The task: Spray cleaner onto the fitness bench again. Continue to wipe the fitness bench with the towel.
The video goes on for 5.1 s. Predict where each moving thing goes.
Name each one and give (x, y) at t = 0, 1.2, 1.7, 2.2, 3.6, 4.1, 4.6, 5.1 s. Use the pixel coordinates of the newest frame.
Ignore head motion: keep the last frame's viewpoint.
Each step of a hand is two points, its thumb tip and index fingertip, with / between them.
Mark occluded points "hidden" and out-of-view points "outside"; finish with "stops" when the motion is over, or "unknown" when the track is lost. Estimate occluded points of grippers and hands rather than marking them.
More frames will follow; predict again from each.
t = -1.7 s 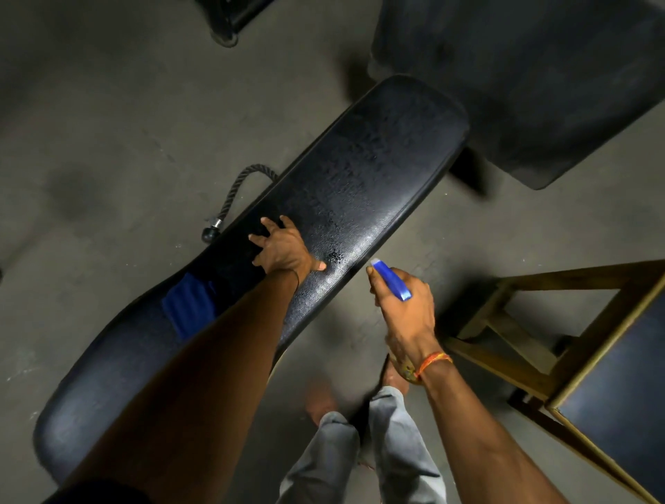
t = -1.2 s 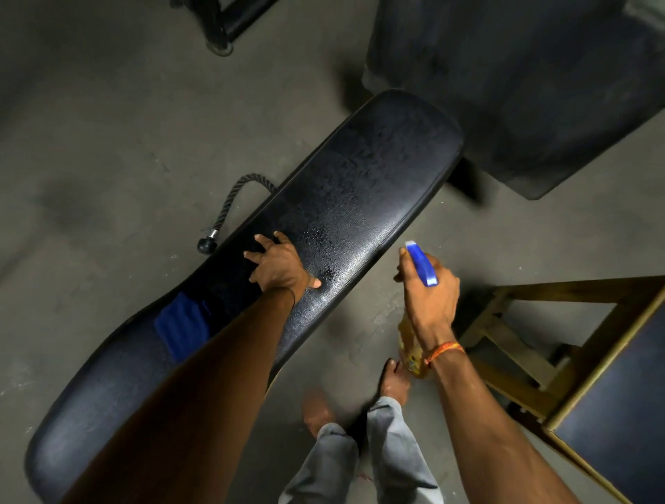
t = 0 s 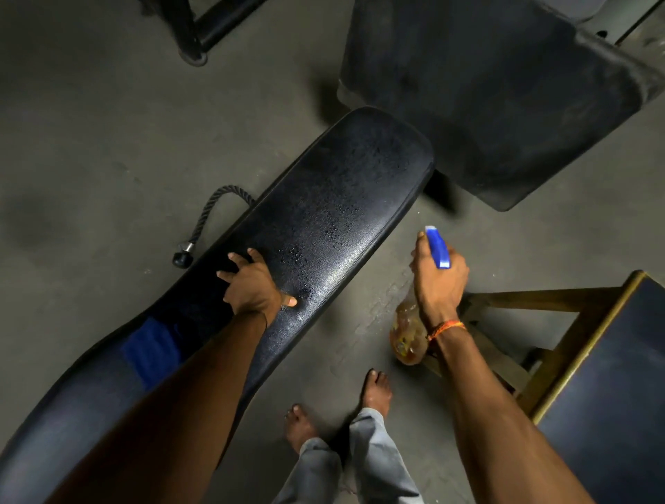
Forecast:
clear spray bottle with blue trigger head: (416, 307) (228, 335) (74, 402) (102, 407) (102, 436) stops
folded blue towel: (151, 351) (151, 351) (151, 351) (161, 372) (205, 307) (224, 285) (245, 266) (250, 251)
left hand: (297, 305)/(250, 249) (267, 383)/(228, 354) (122, 425)/(58, 402) (153, 442)/(102, 440) (194, 381)/(167, 357) (195, 382)/(169, 357) (226, 311)/(200, 288) (227, 310)/(200, 287)
right hand: (424, 232)/(416, 257) (274, 312)/(265, 304) (213, 372)/(204, 362) (188, 389)/(170, 370) (189, 316)/(191, 284) (204, 289)/(204, 259) (229, 269)/(219, 240) (235, 254)/(224, 225)

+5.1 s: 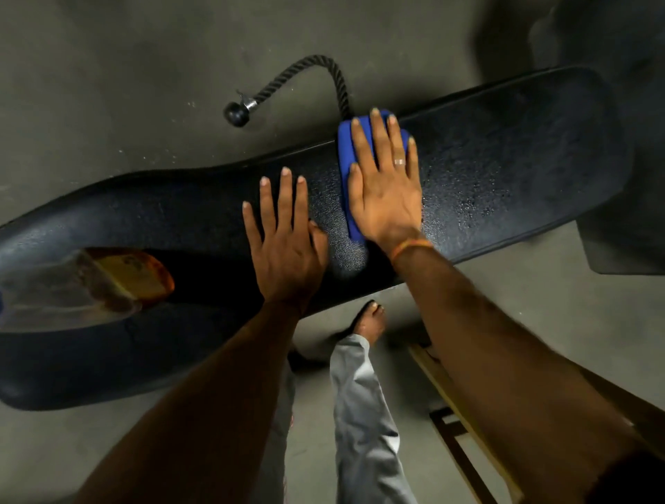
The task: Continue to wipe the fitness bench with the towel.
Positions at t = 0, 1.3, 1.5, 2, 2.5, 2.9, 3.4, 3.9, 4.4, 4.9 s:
folded blue towel: (370, 173) (438, 227) (449, 164) (474, 152) (485, 161) (510, 192) (537, 191) (556, 174) (572, 162) (592, 150)
left hand: (309, 226)/(292, 181) (334, 209)/(314, 169) (404, 180)/(395, 137) (403, 181)/(393, 136) (403, 181)/(393, 136) (402, 180)/(394, 135) (424, 173)/(408, 129) (479, 157)/(468, 111) stops
right hand: (355, 167)/(361, 121) (415, 223)/(423, 179) (433, 142)/(440, 100) (458, 131)/(464, 91) (468, 145)/(476, 103) (489, 187)/(502, 146) (518, 180)/(534, 140) (535, 164)/(554, 124) (550, 155)/(569, 116) (574, 142)/(602, 106)

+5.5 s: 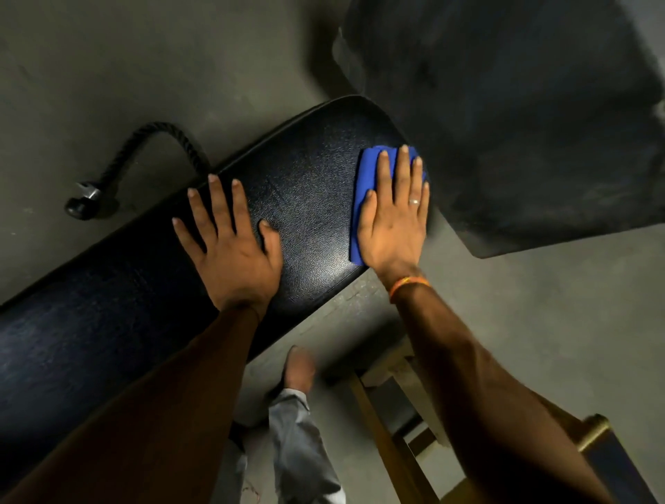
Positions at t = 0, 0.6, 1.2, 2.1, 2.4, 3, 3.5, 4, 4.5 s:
folded blue towel: (382, 202) (358, 207) (314, 194) (269, 238) (252, 241) (224, 272) (211, 270) (190, 267) (153, 274)
left hand: (261, 225)/(228, 185) (259, 227)/(227, 187) (249, 246)/(226, 207) (188, 312)/(157, 270) (156, 328)/(122, 287) (156, 329)/(119, 289) (127, 356)/(88, 317) (104, 373)/(61, 335) (58, 421)/(21, 377)
right hand: (372, 193)/(390, 157) (341, 201)/(358, 161) (303, 191)/(303, 147) (259, 237)/(250, 193) (236, 248)/(232, 200) (215, 278)/(202, 234) (196, 276)/(186, 229) (168, 271)/(165, 223) (132, 280)/(141, 229)

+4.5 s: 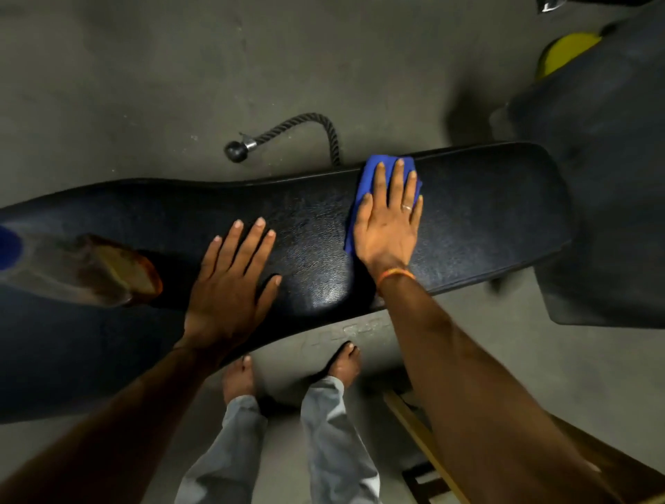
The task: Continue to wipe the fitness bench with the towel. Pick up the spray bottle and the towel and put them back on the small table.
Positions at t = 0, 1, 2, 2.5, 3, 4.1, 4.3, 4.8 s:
clear spray bottle with blue trigger head: (68, 268) (68, 268) (68, 268) (68, 268) (113, 245) (83, 367) (244, 399) outside
folded blue towel: (380, 202) (301, 211) (225, 253) (211, 272) (209, 288) (278, 400) outside outside
left hand: (273, 277)/(264, 232) (248, 311)/(234, 264) (99, 400)/(96, 349) (115, 360)/(70, 312) (105, 287)/(63, 247) (149, 403)/(115, 386) (269, 452)/(236, 414) outside
right hand: (371, 198)/(388, 167) (285, 212)/(299, 174) (210, 262)/(208, 218) (191, 274)/(192, 232) (187, 293)/(186, 247) (263, 413)/(288, 384) outside/(407, 456) outside

